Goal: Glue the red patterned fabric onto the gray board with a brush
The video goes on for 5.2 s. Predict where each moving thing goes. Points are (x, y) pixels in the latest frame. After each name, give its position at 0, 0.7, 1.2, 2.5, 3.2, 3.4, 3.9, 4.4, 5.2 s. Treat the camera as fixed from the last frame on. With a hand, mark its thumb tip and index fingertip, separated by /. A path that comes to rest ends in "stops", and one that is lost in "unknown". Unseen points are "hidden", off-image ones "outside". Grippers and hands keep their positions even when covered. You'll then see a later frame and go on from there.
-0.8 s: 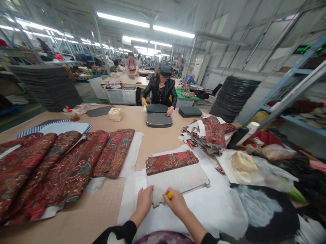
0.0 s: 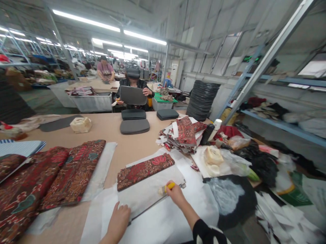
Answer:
yellow-handled glue brush: (167, 188) (187, 182) (171, 194) (164, 195) (134, 216) (154, 197) (184, 181) (186, 178) (169, 199)
red patterned fabric piece with gray backing: (151, 190) (155, 188) (149, 184) (148, 170) stops
red patterned fabric piece with gray backing: hidden hidden (150, 193) (150, 193) (150, 193) (150, 193) (150, 193) (154, 189) (150, 179)
left hand: (125, 213)/(129, 216) (128, 199)/(128, 203) (130, 177)/(131, 178) (123, 210)/(127, 204) (122, 207)/(126, 202) (126, 218)/(130, 213) (126, 213)/(130, 217) (125, 209)/(128, 212) (133, 169)/(134, 170)
right hand: (167, 188)/(166, 189) (186, 178)/(186, 180) (172, 185)/(172, 188) (161, 195)/(160, 196) (133, 215)/(134, 216) (153, 197)/(153, 199) (182, 180)/(181, 181) (185, 174)/(187, 176) (170, 186)/(170, 190)

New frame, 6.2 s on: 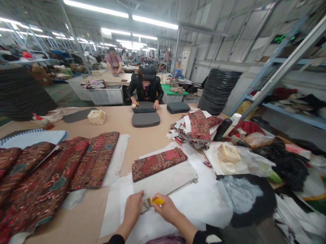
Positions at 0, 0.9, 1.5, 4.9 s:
yellow-handled glue brush: (152, 202) (149, 206) (189, 179) (261, 207)
left hand: (139, 199)/(143, 192) (138, 196)/(142, 189) (138, 200)/(143, 201) (142, 220)/(144, 207)
right hand: (156, 202)/(154, 201) (148, 205)/(147, 206) (184, 179)/(182, 180) (258, 202)/(254, 205)

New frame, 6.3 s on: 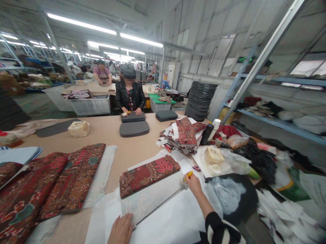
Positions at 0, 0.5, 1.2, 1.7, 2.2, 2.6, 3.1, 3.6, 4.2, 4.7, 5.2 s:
yellow-handled glue brush: (186, 178) (165, 196) (141, 222) (153, 202) (181, 183) (169, 198) (170, 193) (180, 185) (148, 210) (140, 223) (173, 191)
red patterned fabric piece with gray backing: (154, 194) (154, 194) (154, 194) (154, 194) (155, 196) (152, 194) (150, 175) stops
left hand: (132, 225)/(133, 216) (128, 215)/(130, 210) (123, 213)/(126, 206) (126, 223)/(132, 218) (128, 213)/(132, 216) (131, 193)/(134, 194) (124, 180)/(125, 178) (120, 184)/(123, 179) (125, 213)/(128, 205) (125, 215)/(128, 207) (129, 220)/(133, 221)
right hand: (187, 176)/(188, 177) (163, 196)/(162, 197) (138, 224)/(137, 226) (156, 200)/(155, 202) (180, 184)/(178, 185) (169, 192)/(168, 195) (170, 189)/(170, 188) (176, 186)/(175, 186) (150, 209)/(148, 209) (137, 224)/(136, 225) (172, 191)/(171, 191)

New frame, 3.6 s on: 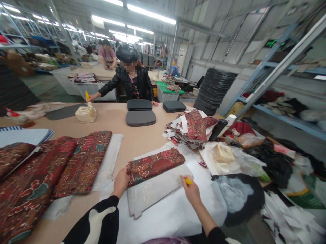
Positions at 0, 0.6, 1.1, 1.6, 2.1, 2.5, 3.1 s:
yellow-handled glue brush: (186, 180) (153, 202) (145, 213) (179, 186) (193, 172) (195, 177) (194, 176)
left hand: (126, 173)/(129, 168) (131, 201)/(133, 193) (131, 203)/(134, 195) (134, 207)/(138, 208) (134, 205)/(138, 208) (135, 205)/(139, 207) (135, 200)/(137, 200)
right hand: (182, 181)/(181, 181) (155, 201)/(153, 200) (143, 213)/(141, 214) (178, 186)/(176, 186) (194, 172)/(194, 173) (193, 174)/(192, 176) (195, 174)/(194, 176)

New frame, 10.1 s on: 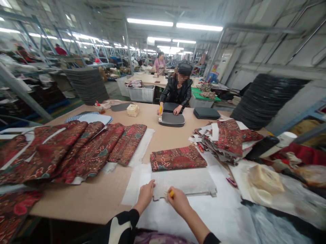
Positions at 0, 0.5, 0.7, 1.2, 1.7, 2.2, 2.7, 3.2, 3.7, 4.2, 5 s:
yellow-handled glue brush: (170, 195) (162, 199) (163, 199) (174, 195) (174, 199) (177, 192) (172, 192) (159, 195) (163, 194) (188, 191) (219, 192)
red patterned fabric piece with gray backing: (183, 182) (183, 182) (183, 182) (181, 182) (179, 179) (176, 161) stops
left hand: (152, 185)/(154, 181) (151, 184)/(154, 180) (152, 186)/(155, 183) (154, 191)/(156, 193) (156, 172)/(157, 173) (153, 159)/(153, 159) (153, 184)/(155, 181) (150, 184)/(153, 180) (153, 188)/(156, 186) (155, 190)/(157, 194) (159, 173)/(160, 174)
right hand: (169, 195)/(167, 195) (163, 201)/(161, 201) (162, 198)/(161, 199) (175, 194)/(174, 195) (179, 189)/(179, 191) (182, 191)/(181, 191) (175, 192)/(174, 191) (161, 195)/(160, 195) (165, 193)/(164, 194) (193, 188)/(192, 189) (218, 185)/(218, 190)

